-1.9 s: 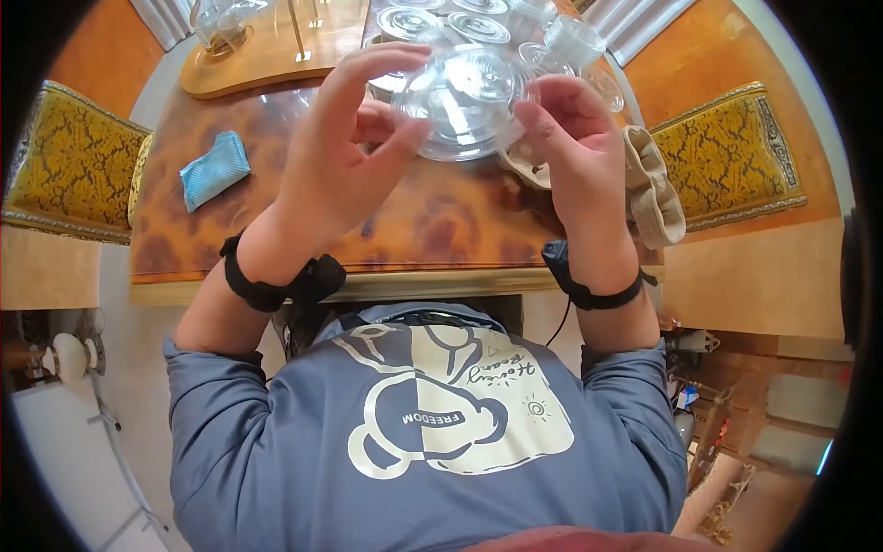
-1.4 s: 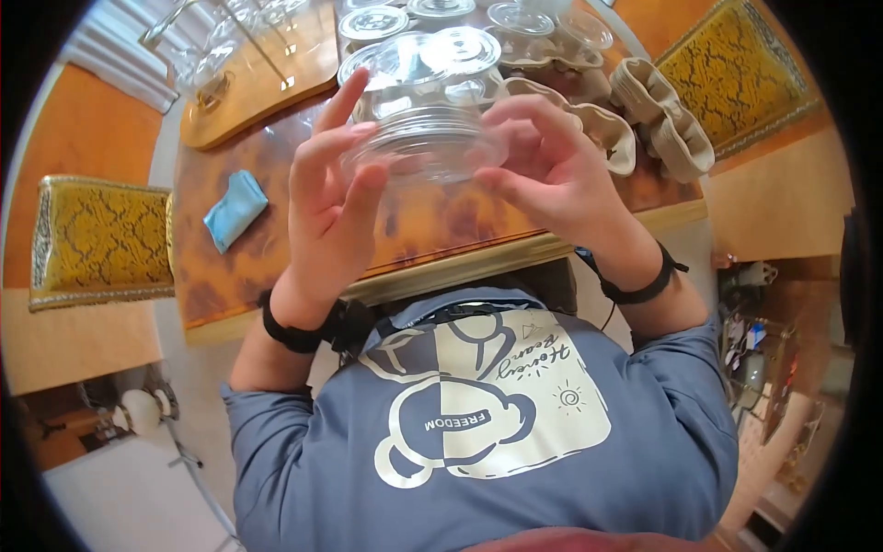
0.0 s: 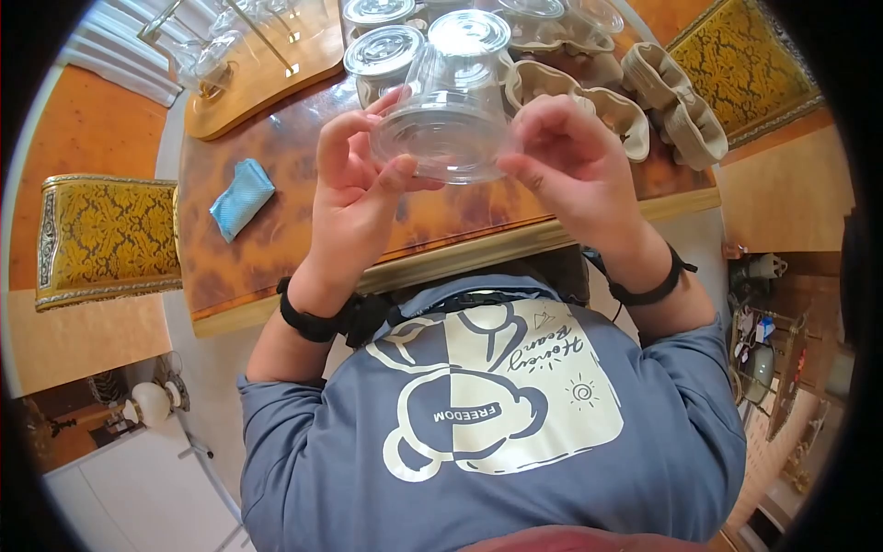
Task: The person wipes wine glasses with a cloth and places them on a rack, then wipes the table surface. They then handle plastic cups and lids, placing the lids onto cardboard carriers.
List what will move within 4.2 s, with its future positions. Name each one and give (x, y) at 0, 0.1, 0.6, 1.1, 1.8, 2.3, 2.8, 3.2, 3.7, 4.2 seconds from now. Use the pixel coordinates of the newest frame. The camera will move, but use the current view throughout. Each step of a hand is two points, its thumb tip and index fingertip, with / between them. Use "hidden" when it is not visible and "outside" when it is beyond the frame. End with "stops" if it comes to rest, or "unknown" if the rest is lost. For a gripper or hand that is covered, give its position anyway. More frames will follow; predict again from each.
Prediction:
clear plastic cup: (450, 102) (450, 104) (454, 96) (455, 143) (531, 146) (552, 72) (550, 80) stops
clear plastic lid: (443, 141) (445, 138) (453, 104) (452, 129) (533, 112) (555, 52) (555, 62) stops
left hand: (408, 160)/(376, 109) (410, 160)/(381, 111) (418, 133)/(388, 71) (447, 164)/(439, 111) (512, 162)/(519, 98) (452, 129)/(458, 97) (394, 120)/(408, 102) (378, 115)/(400, 101) (383, 127)/(400, 108) (469, 124)/(475, 116)
right hand: (506, 165)/(516, 137) (508, 157)/(517, 129) (508, 132)/(504, 69) (489, 138)/(476, 99) (547, 163)/(546, 100) (558, 91)/(580, 55) (568, 119)/(584, 57) (600, 120)/(604, 55) (601, 116)/(593, 103) (599, 115)/(585, 99)

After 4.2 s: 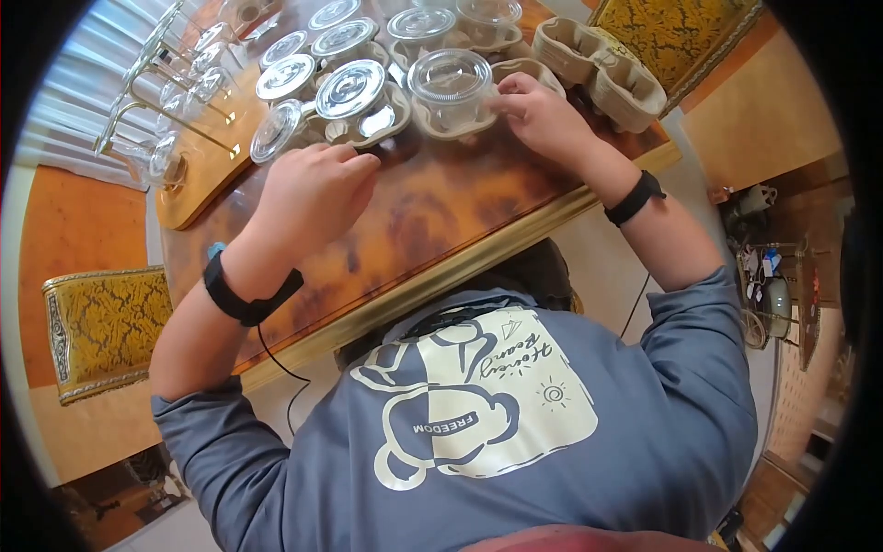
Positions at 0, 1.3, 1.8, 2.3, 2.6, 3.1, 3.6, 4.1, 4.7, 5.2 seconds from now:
clear plastic cup: hidden hidden outside (339, 61) (300, 85) (262, 163) (250, 189) (279, 190) (291, 173) (305, 199)
clear plastic lid: hidden hidden hidden outside outside (256, 160) (259, 204) (276, 201) (295, 212) (315, 225)
left hand: (368, 177)/(372, 167) outside outside (289, 89)/(308, 57) (264, 84)/(261, 57) (206, 181)/(231, 140) (243, 224)/(207, 178) (248, 223)/(228, 176) (257, 218)/(250, 191) (284, 238)/(283, 182)
right hand: (511, 115)/(491, 104) outside outside outside outside (301, 203)/(225, 145) (296, 170)/(298, 144) (324, 204)/(293, 155) (354, 216)/(283, 188) (372, 210)/(319, 176)

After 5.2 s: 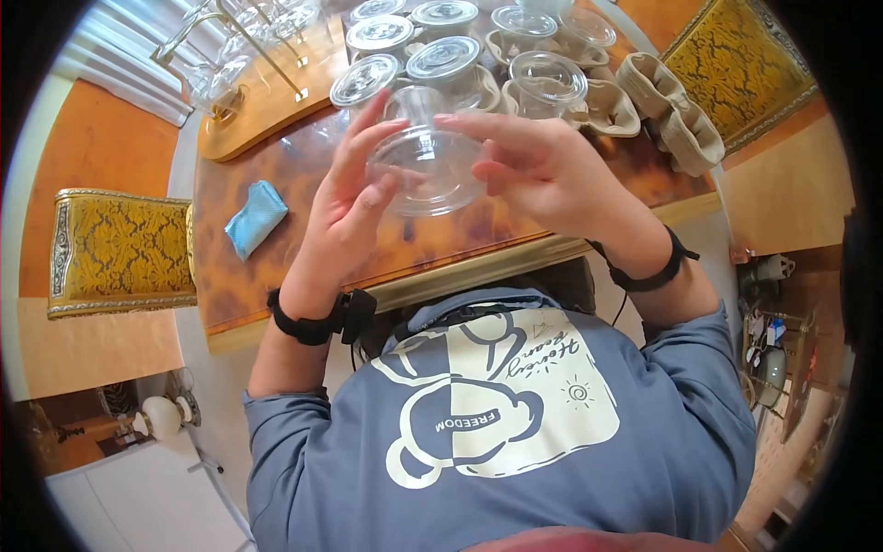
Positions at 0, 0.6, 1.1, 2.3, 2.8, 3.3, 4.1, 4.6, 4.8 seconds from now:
clear plastic cup: (422, 142) (455, 149) (464, 176) (648, 99) (616, 94) (610, 96) (597, 82) stops
clear plastic lid: (425, 171) (434, 119) (448, 130) (662, 79) (618, 73) (612, 79) (602, 65) stops
left hand: (390, 174)/(403, 119) (384, 120)/(426, 130) (467, 235)/(432, 104) (472, 98)/(474, 44) (451, 91)/(476, 64) (468, 98)/(483, 56) (499, 179)/(520, 142) (493, 184)/(515, 144) (485, 193)/(505, 155)
right hand: (484, 175)/(444, 125) (491, 209)/(440, 127) (493, 226)/(472, 103) (651, 116)/(680, 79) (611, 107)/(630, 80) (606, 121)/(625, 80) (602, 123)/(636, 75) (681, 121)/(692, 114) (680, 121)/(680, 107)

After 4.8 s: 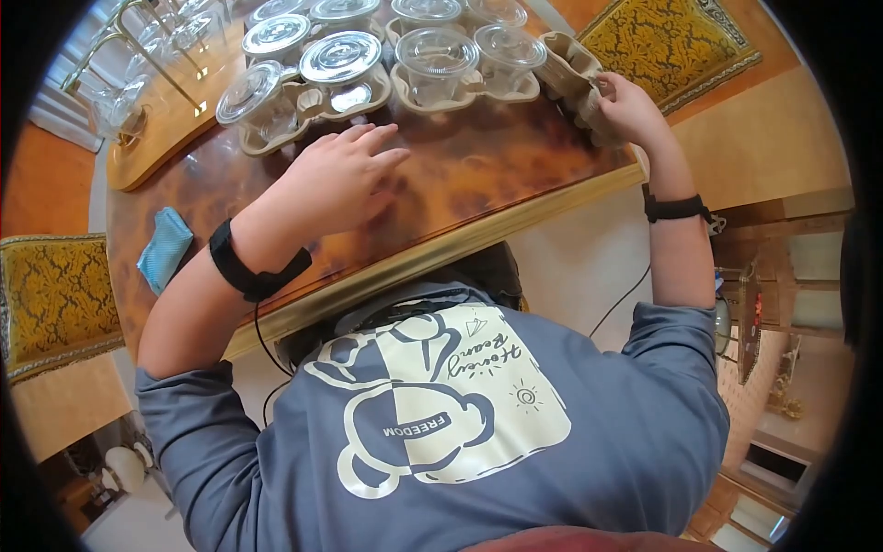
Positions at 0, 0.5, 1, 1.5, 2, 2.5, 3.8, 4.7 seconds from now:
cardboard two-cup carrier: (586, 80) (588, 80) (598, 86) (598, 89) (593, 81) (591, 77) (613, 91) (621, 56)
stack of cardboard carriers: (578, 91) (581, 92) (597, 101) (599, 104) (600, 98) (593, 93) (608, 103) (603, 98)
left hand: (385, 193)/(403, 150) (386, 208)/(404, 178) (390, 218)/(411, 187) (548, 173)/(553, 152) (568, 137)/(575, 115) (571, 125)/(576, 98) (576, 121)/(612, 113) (600, 153)/(603, 128)
right hand: (597, 96)/(597, 83) (603, 90)/(605, 74) (612, 99)/(596, 75) (589, 82)/(586, 79) (592, 79)/(591, 77) (591, 80)/(591, 78) (622, 111)/(627, 114) (661, 87)/(659, 77)

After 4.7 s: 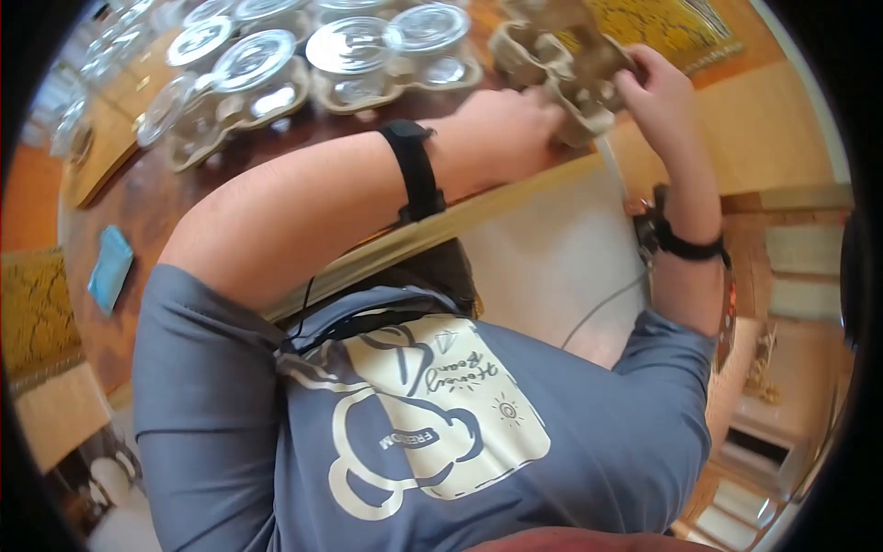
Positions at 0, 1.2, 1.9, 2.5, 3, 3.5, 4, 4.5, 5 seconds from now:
clear plastic cup: hidden outside outside outside (94, 169) (96, 172) (95, 170) (102, 132) (92, 163)
clear plastic lid: hidden hidden hidden hidden hidden hidden outside (73, 143) (99, 151)
cardboard two-cup carrier: (573, 34) (274, 185) stops
stack of cardboard carriers: (549, 83) (528, 68) stops
left hand: (543, 147)/(549, 118) (104, 173)/(119, 150) (88, 174)/(101, 161) (119, 175)/(128, 145) (61, 208)/(87, 148) (59, 206)/(86, 138) (47, 229)/(95, 127) (114, 179)/(81, 134) (81, 215)/(69, 145)
right hand: (622, 70)/(621, 59) outside outside outside unknown

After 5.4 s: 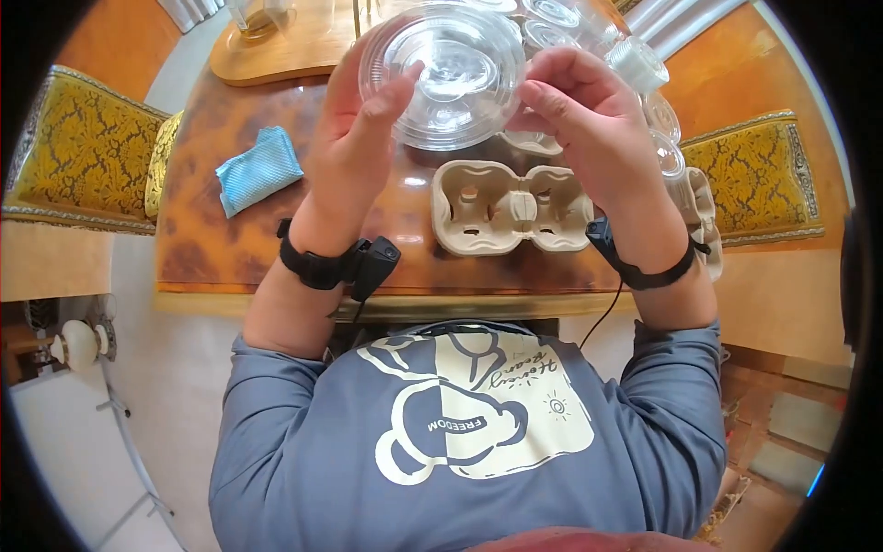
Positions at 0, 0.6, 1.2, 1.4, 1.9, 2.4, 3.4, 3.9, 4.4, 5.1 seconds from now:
clear plastic cup: (441, 72) (486, 63) (503, 110) (507, 114) (509, 127) (495, 138) (495, 202) stops
clear plastic lid: (441, 76) (472, 105) (499, 138) (504, 135) (509, 116) (502, 87) (500, 188) stops
clear plastic lid: hidden hidden hidden hidden hidden hidden hidden (637, 48) (655, 30) (628, 213)
left hand: (400, 84)/(400, 23) (437, 104)/(418, 72) (443, 113)/(467, 63) (452, 112)/(479, 69) (513, 185)/(500, 73) (486, 162)/(479, 77) (491, 187)/(501, 177) (488, 179)/(498, 169) (495, 180)/(504, 171) (497, 175)/(500, 165)
right hand: (524, 91)/(522, 72) (532, 140)/(545, 118) (562, 133)/(560, 90) (553, 141)/(551, 105) (579, 108)/(562, 70) (527, 191)/(535, 80) (615, 107)/(624, 76) (626, 50)/(653, 39) (649, 27)/(661, 24) (618, 259)/(633, 187)

